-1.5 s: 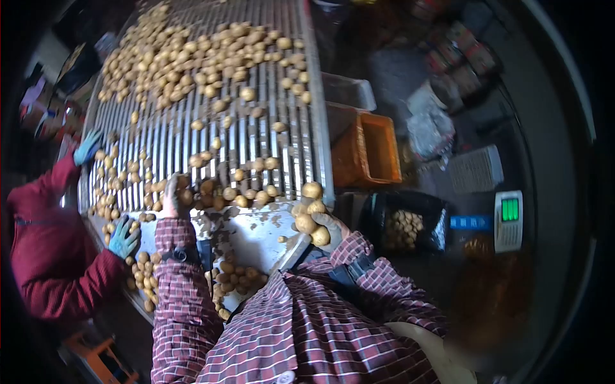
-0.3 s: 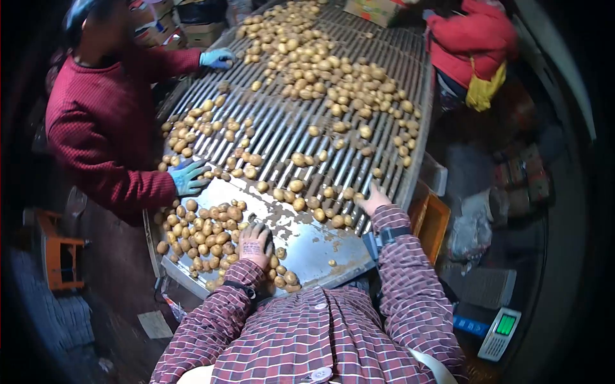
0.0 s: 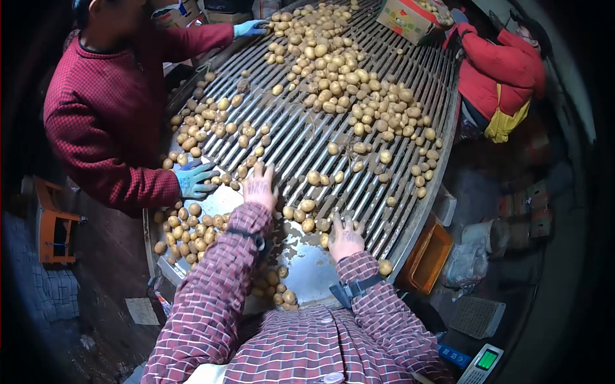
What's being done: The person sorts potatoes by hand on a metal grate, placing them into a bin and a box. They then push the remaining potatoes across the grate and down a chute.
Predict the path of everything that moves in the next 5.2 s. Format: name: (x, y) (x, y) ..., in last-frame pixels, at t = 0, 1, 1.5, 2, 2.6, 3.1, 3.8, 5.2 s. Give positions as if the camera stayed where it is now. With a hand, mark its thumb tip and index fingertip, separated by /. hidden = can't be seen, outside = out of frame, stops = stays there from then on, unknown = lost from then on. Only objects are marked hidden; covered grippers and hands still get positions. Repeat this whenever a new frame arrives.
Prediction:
handful of yellow potatoes: hidden hidden hidden (346, 90) (327, 104) (393, 153) (421, 321) hidden
left hand: (275, 186)/(271, 167) (282, 214)/(289, 200) (285, 215)/(290, 201) (285, 217)/(290, 203) (284, 217)/(291, 202) (283, 215)/(290, 198) (320, 238)/(336, 220) (272, 160)/(272, 149)
right hand: (330, 240)/(337, 214) (373, 157)/(374, 153) (351, 115)/(358, 108) (339, 92)/(347, 86) (327, 111)/(332, 100) (392, 143)/(396, 133) (433, 307)/(433, 300) (296, 101)/(301, 85)

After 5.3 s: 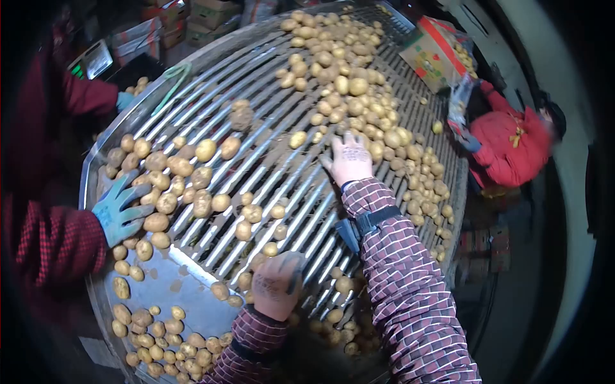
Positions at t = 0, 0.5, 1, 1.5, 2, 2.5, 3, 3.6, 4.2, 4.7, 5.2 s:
handful of tan potatoes: hidden (359, 170) (367, 289) (439, 380) hidden hidden hidden hidden hidden hidden hidden
handful of tan potatoes: hidden hidden hidden hidden hidden hidden hidden (398, 294) (397, 367) (385, 376) outside
left hand: (298, 273)/(299, 257) (298, 274)/(299, 258) (300, 270)/(310, 255) (274, 273)/(281, 263) (263, 285)/(267, 273) (310, 306)/(310, 291) (310, 317)/(308, 300) (303, 311)/(301, 300) (369, 380)/(375, 366) (353, 379)/outside (347, 380)/(350, 382)
right hand: (323, 162)/(336, 140) (333, 185)/(340, 172) (359, 292)/(365, 267) (445, 377)/(445, 370) outside (433, 350)/(432, 345) (439, 240)/(455, 224) (406, 298)/(407, 282) (400, 369)/(402, 347) (404, 365)/(389, 362) outside/(403, 380)

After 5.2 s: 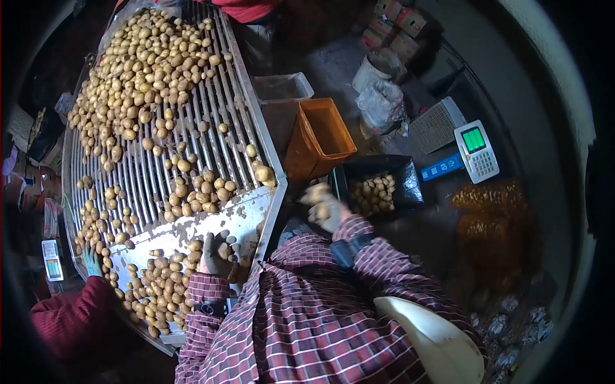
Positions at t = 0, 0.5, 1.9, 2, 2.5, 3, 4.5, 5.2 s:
handful of tan potatoes: (317, 200) (298, 240) hidden hidden hidden hidden hidden hidden
small brown potato: (224, 251) (256, 223) hidden hidden hidden hidden hidden hidden
pile of small potatoes: (161, 288) (161, 288) (161, 288) (161, 288) (173, 279) (179, 280) (162, 279) (161, 291)
left hand: (209, 234)/(225, 234) (225, 211)/(252, 203) (182, 253)/(181, 247) (177, 267)/(171, 260) (188, 301)/(172, 301) (188, 302)/(171, 301) (149, 274)/(133, 272) (148, 279)/(134, 276)
right hand: (316, 193)/(310, 193) (282, 218)/(274, 226) (236, 150)/(235, 136) (241, 158)/(233, 136) (190, 236)/(167, 223) (170, 182)/(167, 166) (97, 193)/(94, 177) (130, 279)/(121, 273)

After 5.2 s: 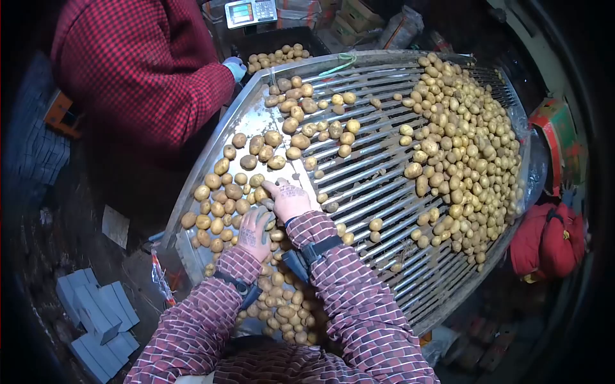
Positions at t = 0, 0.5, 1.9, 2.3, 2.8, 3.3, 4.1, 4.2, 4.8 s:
handful of large yellow potatoes: hidden (256, 210) (364, 223) (359, 266) (363, 355) outside hidden hidden hidden
pile of small potatoes: (259, 259) (281, 283) stops
left hand: (269, 233)/(271, 213) (260, 220)/(249, 203) (311, 146)/(305, 124) (294, 187)/(294, 171) (374, 340)/(384, 325) outside (225, 317)/(224, 304) (212, 308)/(201, 294) (216, 293)/(197, 284)
right hand: (264, 203)/(268, 181) (279, 217)/(279, 194) (388, 218)/(365, 205) (380, 256)/(356, 243) (385, 349)/(375, 337) outside (318, 346)/(328, 326) (313, 337)/(324, 317) (323, 349)/(340, 332)

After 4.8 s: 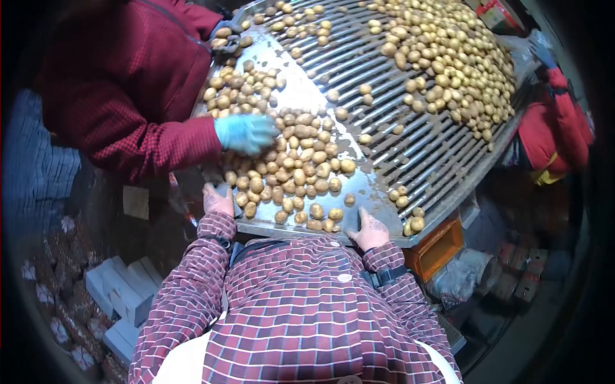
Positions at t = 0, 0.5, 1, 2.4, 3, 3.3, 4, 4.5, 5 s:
handful of brown potatoes: hidden hidden hidden hidden hidden hidden (340, 202) (349, 198) (346, 214)
pile of small potatoes: (286, 158) (283, 158) (275, 157) (275, 142) (280, 128) (278, 133) (266, 139) (279, 137) (284, 131)
left hand: (229, 188)/(210, 183) (224, 190)/(217, 198) (235, 187)/(203, 174) (274, 208)/(277, 198) (308, 144)/(315, 127) (284, 159)/(286, 154) (335, 212)/(349, 186) (254, 111)/(251, 93) (265, 115)/(258, 103)
right hand: (347, 230)/(360, 208) (339, 174)/(339, 157) (304, 215)/(300, 201) (363, 234)/(356, 230) (349, 224)/(353, 221) (350, 220)/(354, 219) (347, 198)/(344, 190) (343, 200)/(349, 191) (342, 206)/(342, 202)

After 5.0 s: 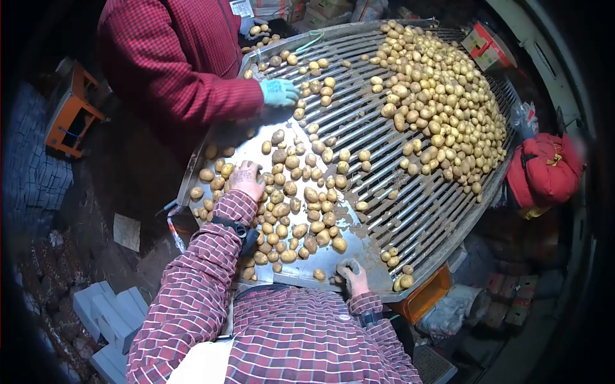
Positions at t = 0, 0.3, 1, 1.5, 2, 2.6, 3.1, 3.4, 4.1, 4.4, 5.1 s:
handful of brown potatoes: (341, 276) (336, 280) (343, 283) (350, 276) (357, 280) (391, 326) hidden hidden hidden hidden hidden
pile of small potatoes: (286, 200) (287, 197) (269, 209) (272, 193) (285, 190) (289, 199) (269, 214) (266, 208) (258, 215) (258, 215) (267, 220)
left hand: (268, 180)/(261, 166) (291, 167)/(288, 150) (242, 243)/(245, 226) (279, 214)/(278, 195) (313, 259)/(327, 248) (328, 274)/(345, 262) (328, 271)/(341, 262) (310, 267)/(324, 257) (330, 281)/(330, 270) (330, 271)/(331, 265) (278, 248)/(283, 252)
right hand: (338, 269)/(338, 264) (334, 272)/(332, 267) (348, 270)/(339, 266) (365, 268)/(352, 258) (377, 272)/(358, 265) (405, 324)/(397, 313) (414, 322)/(424, 319) (395, 267)/(401, 250) (385, 222)/(390, 212) (399, 177)/(407, 180) (323, 261)/(321, 244)

